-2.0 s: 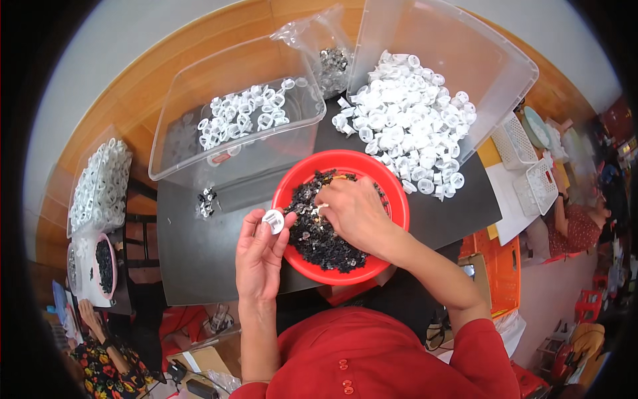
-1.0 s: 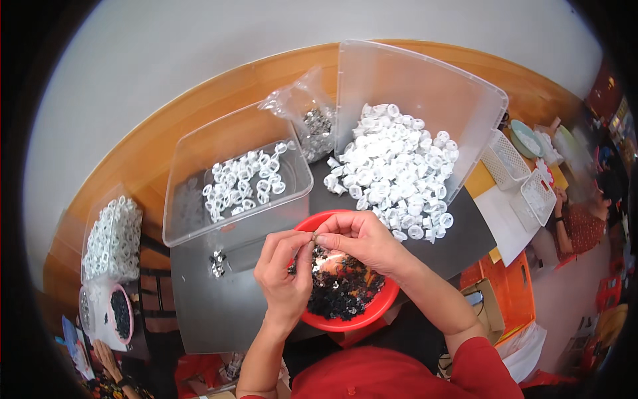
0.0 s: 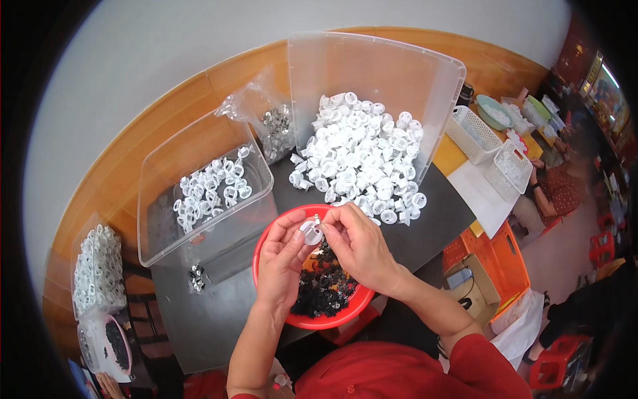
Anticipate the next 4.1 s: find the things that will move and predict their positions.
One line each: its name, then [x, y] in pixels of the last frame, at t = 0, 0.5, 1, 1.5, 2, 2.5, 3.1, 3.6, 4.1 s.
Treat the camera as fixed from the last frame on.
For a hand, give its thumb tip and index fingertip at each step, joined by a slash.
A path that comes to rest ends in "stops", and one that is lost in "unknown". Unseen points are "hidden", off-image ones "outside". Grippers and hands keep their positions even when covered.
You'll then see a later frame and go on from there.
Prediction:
white plastic socket cap: [311, 232] [305, 232] [305, 232] [304, 248] [278, 266] [278, 277] [301, 279] stops
small metal contact clip: [318, 221] [309, 232] [309, 235] hidden hidden hidden hidden hidden hidden
left hand: [300, 231]/[302, 213] [301, 241]/[296, 217] [299, 240]/[298, 218] [301, 253]/[300, 234] [271, 271]/[266, 251] [271, 277]/[270, 266] [291, 279]/[295, 274] [285, 278]/[289, 266] [288, 282]/[293, 266]
right hand: [326, 231]/[331, 225] [317, 242]/[318, 235] [320, 235]/[319, 226] [318, 246]/[314, 236] [309, 242]/[307, 233] [299, 256]/[300, 252] [308, 275]/[301, 270] [308, 274]/[306, 269] [310, 282]/[311, 276]

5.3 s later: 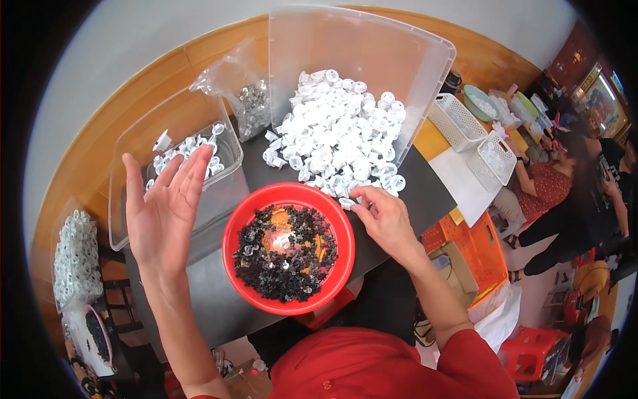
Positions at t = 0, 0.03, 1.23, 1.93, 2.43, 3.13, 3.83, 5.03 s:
white plastic socket cap: [348, 203] [346, 204] [288, 263] [226, 278] [232, 281] [251, 265] [242, 261] hidden
small metal contact clip: hidden hidden hidden hidden [259, 225] [269, 243] [270, 236] [270, 243]
left hand: [150, 164]/[182, 151] [146, 159]/[182, 147] [287, 272]/[279, 255] [208, 278]/[225, 261] [212, 277]/[232, 265] [264, 253]/[259, 247] [254, 248]/[251, 249] [268, 254]/[264, 252]
right hand: [354, 209]/[352, 199] [358, 207]/[356, 197] [303, 275]/[290, 253] [271, 245]/[266, 239] [274, 231]/[274, 230] [274, 241]/[269, 244] [281, 234]/[281, 230] [279, 240]/[275, 247]

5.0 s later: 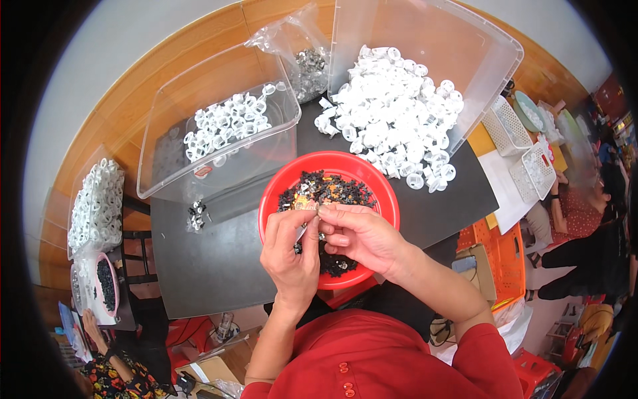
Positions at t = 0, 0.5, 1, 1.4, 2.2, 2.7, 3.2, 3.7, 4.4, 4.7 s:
white plastic socket cap: hidden [300, 235] [308, 232] [313, 234] [317, 230] [314, 230] [285, 232] [286, 229] [300, 234] [308, 234]
small metal contact clip: [318, 208] [321, 226] [316, 231] [317, 231] [319, 231] [317, 231] hidden hidden hidden hidden
left hand: [314, 220]/[310, 217] [316, 230]/[312, 227] [288, 223]/[312, 207] [296, 225]/[318, 217] [309, 232]/[316, 217] [311, 234]/[310, 209] [279, 236]/[280, 212] [283, 234]/[282, 210] [298, 230]/[303, 221] [313, 229]/[313, 223]
right hand: [328, 207]/[323, 214] [335, 226]/[335, 219] [325, 231]/[328, 225] [333, 239]/[326, 235] [330, 226]/[324, 220] [327, 231]/[327, 225] [351, 194]/[350, 191] [334, 201]/[333, 197] [331, 218]/[325, 211] [330, 227]/[325, 223]

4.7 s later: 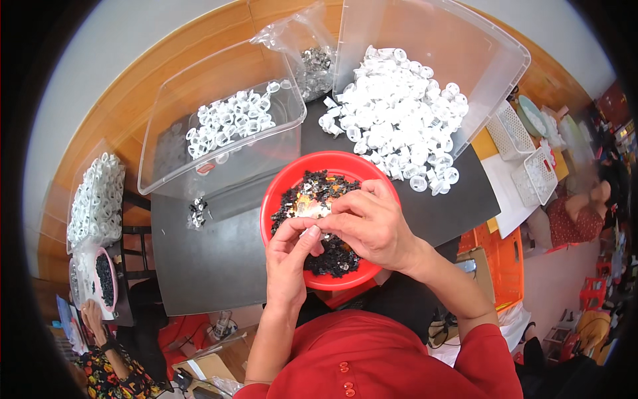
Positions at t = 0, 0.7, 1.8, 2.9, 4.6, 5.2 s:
white plastic socket cap: [418, 183] [418, 183] [418, 183] [418, 183] [424, 185] [367, 212]
left hand: [316, 229]/[316, 224] [307, 226]/[313, 206] [322, 249]/[316, 228] [266, 202]/[275, 186] [329, 242]/[327, 238] [340, 228]/[334, 204]
right hand: [333, 228]/[328, 224] [338, 226]/[339, 219] [331, 246]/[338, 239] [307, 187]/[315, 182] [424, 194]/[427, 190] [377, 205]/[369, 200]

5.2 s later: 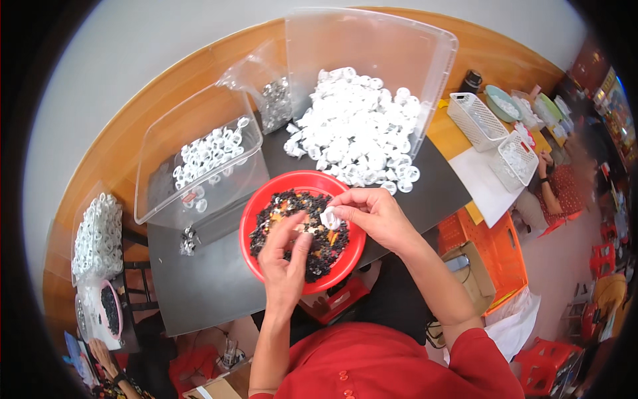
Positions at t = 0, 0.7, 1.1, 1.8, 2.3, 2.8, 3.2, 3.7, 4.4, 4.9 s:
white plastic socket cap: [331, 217] [271, 245] [265, 248] [290, 254] [297, 256] [291, 253] [286, 244] stops
small metal contact clip: hidden hidden hidden [287, 243] [291, 246] [287, 242] [296, 234] [292, 239] [290, 244] hidden
left hand: [309, 234]/[302, 214] [266, 253]/[262, 230] [251, 251]/[257, 235] [284, 250]/[285, 241] [284, 247]/[289, 245] [284, 247]/[284, 242] [276, 245]/[280, 233] [288, 252]/[277, 233] [283, 248]/[278, 229] [285, 250]/[282, 232]
right hand: [340, 210]/[333, 207] [290, 219]/[289, 217] [300, 220]/[300, 215] [289, 238]/[285, 240] [300, 245]/[293, 241] [298, 243]/[296, 240] [303, 236]/[306, 231] [302, 241]/[303, 235] [301, 242]/[299, 233] [300, 245]/[299, 239]

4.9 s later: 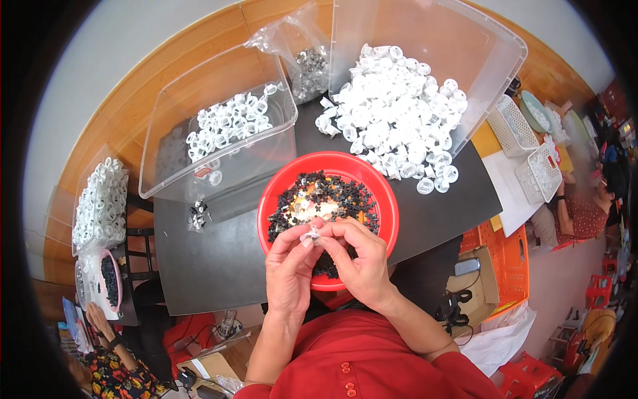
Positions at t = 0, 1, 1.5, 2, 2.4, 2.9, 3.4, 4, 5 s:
white plastic socket cap: [310, 236] [285, 240] [291, 239] [301, 242] [307, 239] [314, 235] [315, 230] [316, 233] hidden
small black insert: hidden hidden hidden [292, 223] [309, 234] [319, 233] [314, 236] hidden hidden
left hand: [306, 242]/[305, 222] [279, 241]/[283, 223] [297, 234]/[298, 224] [307, 238]/[307, 231] [301, 236]/[307, 231] [301, 234]/[313, 215] [303, 239]/[310, 219] [316, 243]/[313, 227] [273, 178]/[286, 167]
right hand: [326, 240]/[325, 233] [323, 206]/[321, 203] [323, 207]/[323, 203] [318, 232]/[306, 220] [327, 237]/[324, 231] [332, 240]/[335, 231] [327, 241]/[327, 235] [325, 244]/[329, 235] [371, 170]/[372, 167]

